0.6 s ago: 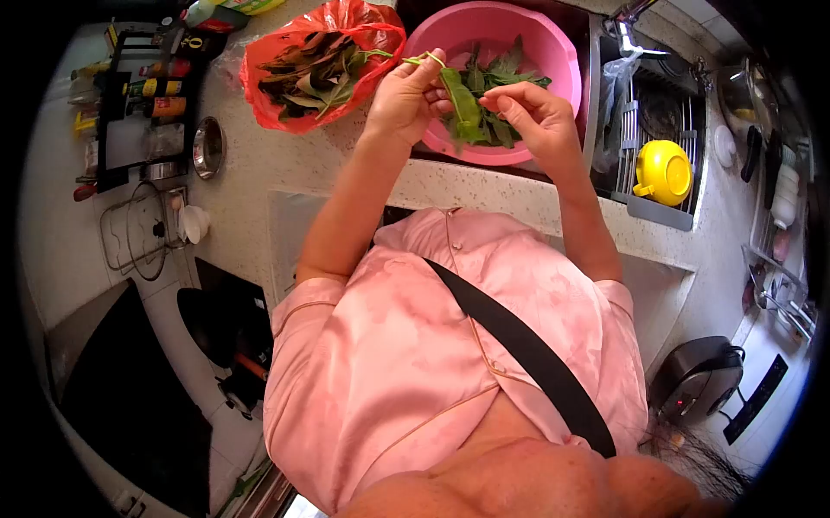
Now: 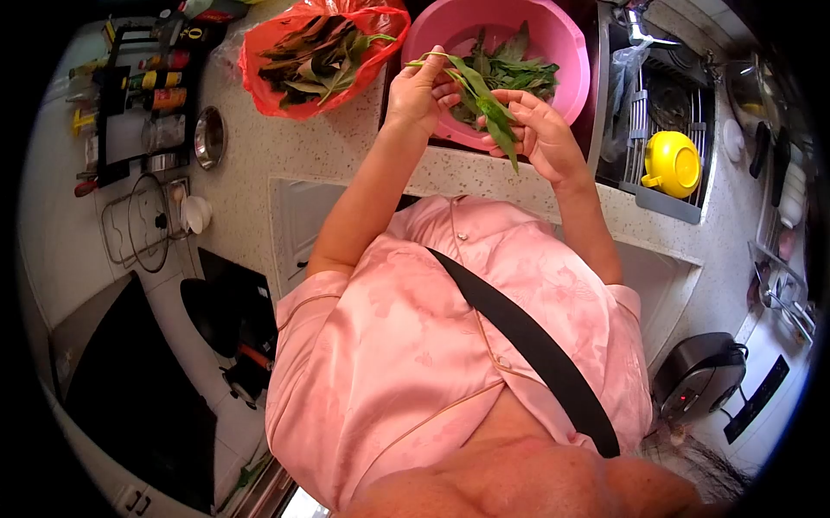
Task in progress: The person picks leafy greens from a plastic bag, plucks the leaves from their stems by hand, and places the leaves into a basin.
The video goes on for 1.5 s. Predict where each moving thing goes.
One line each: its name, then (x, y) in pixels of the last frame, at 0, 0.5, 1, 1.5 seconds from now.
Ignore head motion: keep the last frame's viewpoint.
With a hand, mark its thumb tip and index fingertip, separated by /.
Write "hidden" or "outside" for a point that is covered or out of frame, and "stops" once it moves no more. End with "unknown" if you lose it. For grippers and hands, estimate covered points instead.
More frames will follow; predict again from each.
leafy green stem: (481, 97) (480, 97) (507, 95) (523, 118)
left hand: (436, 49)/(440, 62) (461, 60)/(461, 72) (499, 93)/(499, 93) (486, 94)/(492, 96)
right hand: (516, 105)/(492, 98) (498, 119)/(501, 115) (520, 115)/(521, 111) (636, 98)/(634, 93)

